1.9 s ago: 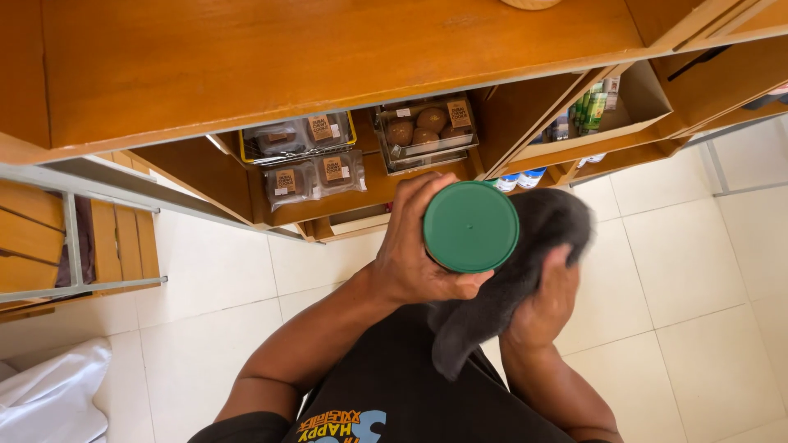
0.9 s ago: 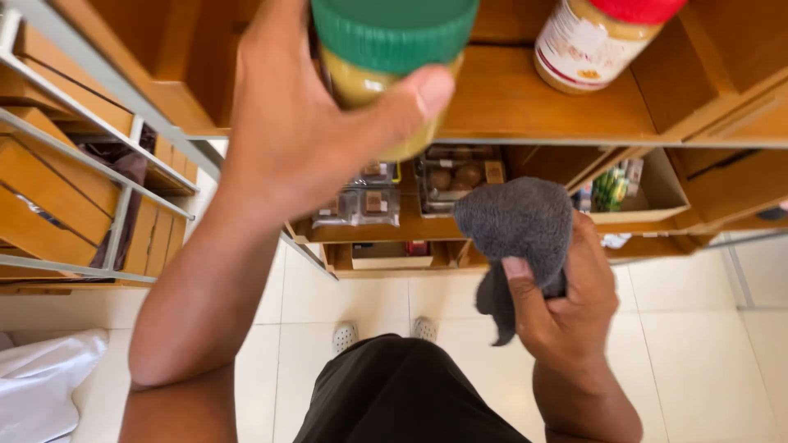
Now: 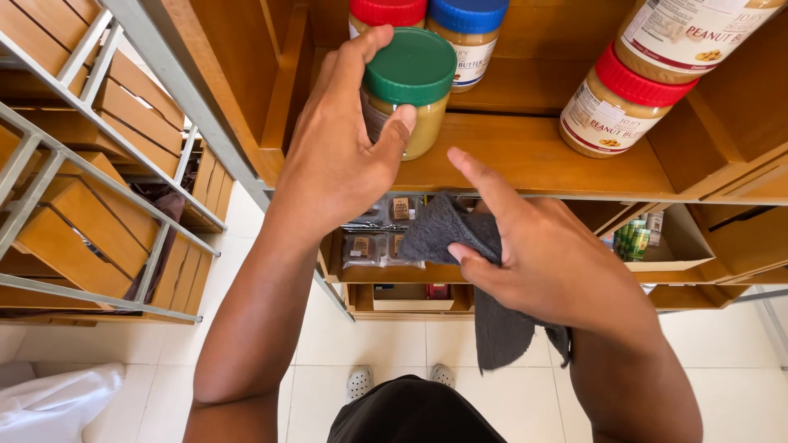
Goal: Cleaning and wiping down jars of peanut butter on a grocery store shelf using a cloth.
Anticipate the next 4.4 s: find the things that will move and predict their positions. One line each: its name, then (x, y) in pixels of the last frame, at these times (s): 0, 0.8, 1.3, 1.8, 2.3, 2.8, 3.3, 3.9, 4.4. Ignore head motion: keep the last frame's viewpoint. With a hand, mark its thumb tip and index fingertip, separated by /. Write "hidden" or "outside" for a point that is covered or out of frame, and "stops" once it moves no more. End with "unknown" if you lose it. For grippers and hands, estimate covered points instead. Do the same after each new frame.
dark gray cloth: (474, 261) (458, 266) (459, 278) (455, 275) (458, 283) (451, 286) (450, 284) (452, 283) (443, 280)
left hand: (405, 110)/(381, 35) (394, 93)/(351, 30) (380, 81)/(355, 23) (374, 91)/(369, 26) (378, 81)/(367, 25) (373, 74)/(361, 24) (376, 74)/(357, 20) (369, 77)/(356, 22) (145, 130)/(178, 85)
right hand: (458, 257)/(463, 152) (426, 233)/(451, 114) (426, 242)/(450, 118) (429, 248)/(453, 128) (419, 245)/(442, 132) (414, 249)/(441, 134) (416, 245)/(442, 134) stops

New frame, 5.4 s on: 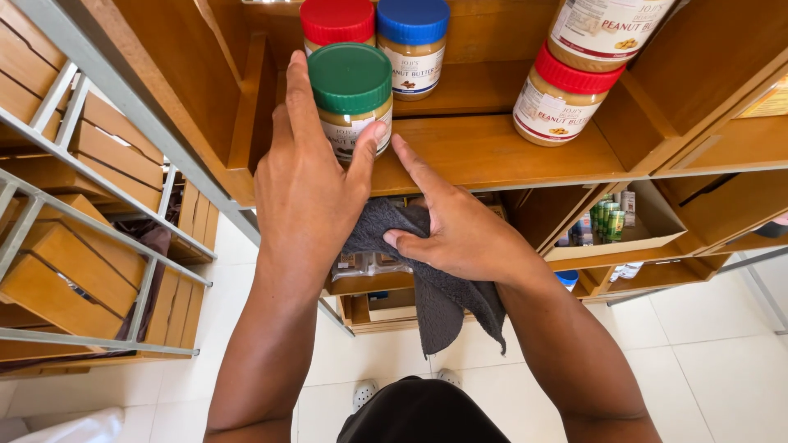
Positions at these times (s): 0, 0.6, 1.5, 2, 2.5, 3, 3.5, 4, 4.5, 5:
green-lidded peanut butter jar: hidden hidden hidden (536, 301) (536, 301) (536, 301) (527, 295) (526, 295) (549, 320) (616, 356)
dark gray cloth: (433, 273) (434, 275) (450, 307) (475, 395) (538, 415) (550, 357) (525, 323) (524, 322) (556, 345) (642, 380)
left hand: (380, 128)/(292, 51) (382, 132)/(273, 58) (278, 284)/(281, 253) (472, 357)/(476, 353) (550, 373)/(550, 362) (529, 312)/(508, 288) (529, 302)/(514, 284) (531, 304)/(515, 283) (554, 335)/(535, 307) (622, 385)/(604, 339)
right hand: (388, 241)/(401, 135) (388, 242)/(403, 139) (447, 306)/(462, 199) (473, 356)/(469, 343) (539, 378)/(534, 368) (559, 339)/(556, 330) (543, 313)/(544, 307) (538, 309)/(538, 303) (573, 340)/(574, 329) (632, 390)/(632, 360)

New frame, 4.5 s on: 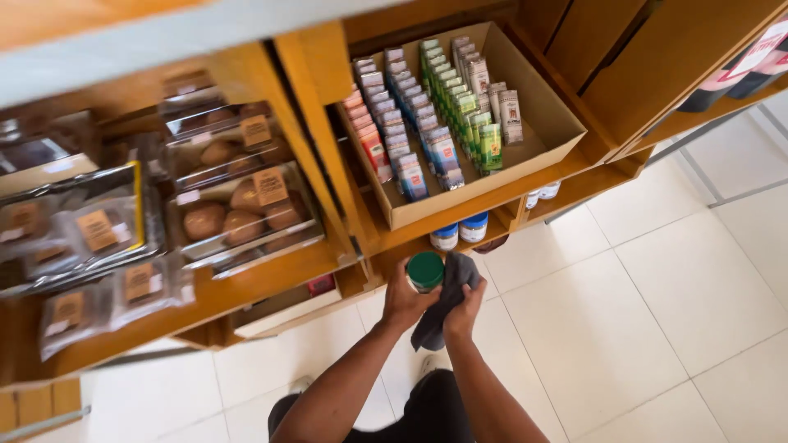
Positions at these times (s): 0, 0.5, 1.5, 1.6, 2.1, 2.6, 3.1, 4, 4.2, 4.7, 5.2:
green-lidded peanut butter jar: (425, 273) (442, 373) outside outside outside outside outside outside (204, 438) outside outside
dark gray cloth: (448, 298) (501, 394) outside outside (400, 370) (391, 392) outside outside outside (375, 435) outside
left hand: (439, 288)/(412, 257) (466, 415)/(449, 319) outside/(286, 381) outside/(307, 377) outside/(301, 352) outside/(282, 350) outside/(262, 352) outside/(262, 328) outside/(247, 304) outside/(280, 345) outside/(184, 326)
right hand: (467, 286)/(468, 269) (487, 417)/(482, 360) outside outside (404, 377)/(417, 359) (402, 437)/(406, 361) outside/(414, 390) (369, 384)/(384, 346) (407, 359)/(391, 333) (395, 424)/(388, 337) (406, 377)/(386, 350)

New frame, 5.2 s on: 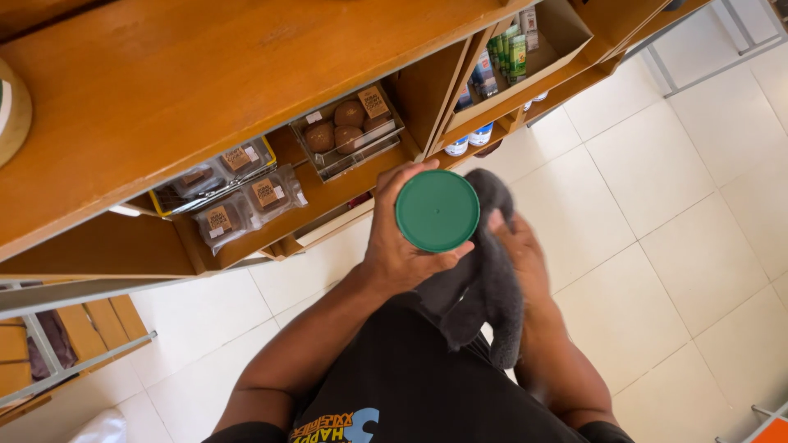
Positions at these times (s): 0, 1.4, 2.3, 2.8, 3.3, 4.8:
green-lidded peanut butter jar: (437, 213) (409, 236) (440, 251) (163, 100) hidden hidden
dark gray cloth: (486, 271) (460, 282) (487, 211) (463, 209) (309, 189) (141, 162)
left hand: (467, 254)/(414, 166) (444, 272)/(381, 194) (466, 302)/(448, 190) unknown
right hand: (496, 207)/(474, 201) (466, 226)/(450, 218) (493, 200)/(477, 181) (456, 216)/(461, 170) (301, 195)/(302, 78) (48, 138)/outside

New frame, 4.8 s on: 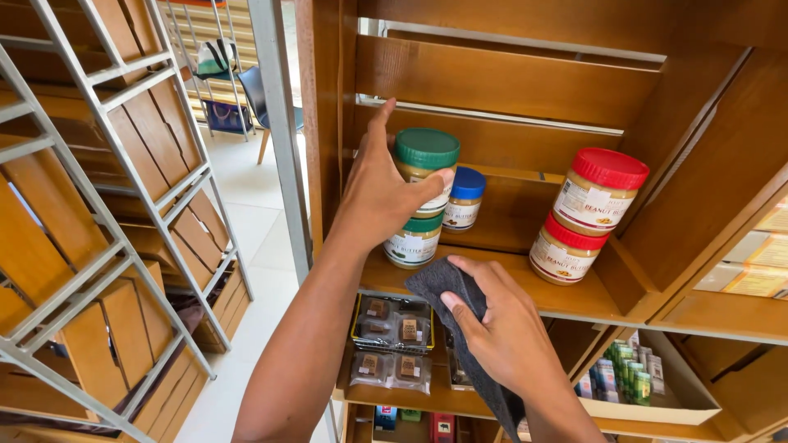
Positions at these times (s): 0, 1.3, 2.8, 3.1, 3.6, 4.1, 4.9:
dark gray cloth: (462, 317) (462, 334) (470, 329) (469, 327) (471, 335) (468, 333) (460, 333)
left hand: (449, 177)/(385, 97) (440, 177)/(410, 145) (433, 181)/(408, 150) (428, 175)/(417, 151) (432, 225)/(379, 145) (397, 172)/(377, 152) (403, 185)/(384, 161)
right hand: (448, 296)/(457, 256) (419, 304)/(440, 232) (422, 301)/(442, 229) (426, 300)/(444, 228) (423, 303)/(444, 233) stops

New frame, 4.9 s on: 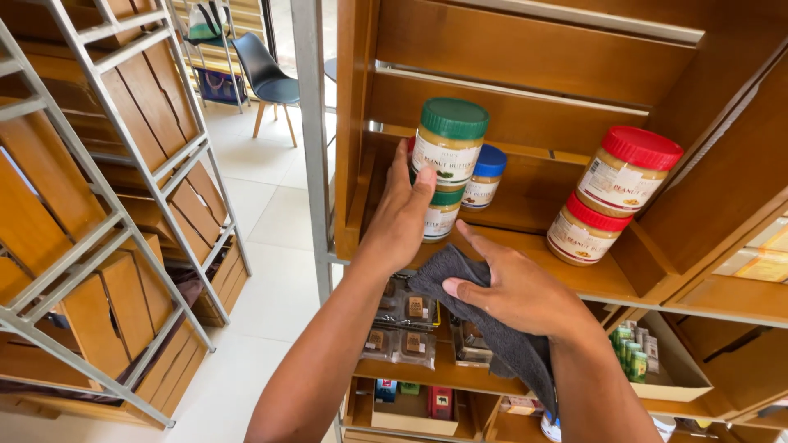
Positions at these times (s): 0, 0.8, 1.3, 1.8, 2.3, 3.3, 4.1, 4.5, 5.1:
dark gray cloth: (483, 320) (481, 372) (472, 434) outside outside outside outside outside outside
blue-lidded peanut butter jar: hidden hidden (569, 430) (569, 430) (569, 430) outside outside (588, 442) outside
left hand: (427, 167)/(401, 141) (436, 300)/(425, 238) (451, 427)/(475, 390) outside/(506, 419) outside outside/(554, 434) (571, 441)/(563, 425) outside/(574, 428) outside
right hand: (448, 286)/(462, 219) (486, 376)/(492, 324) outside/(465, 402) outside outside outside outside outside outside

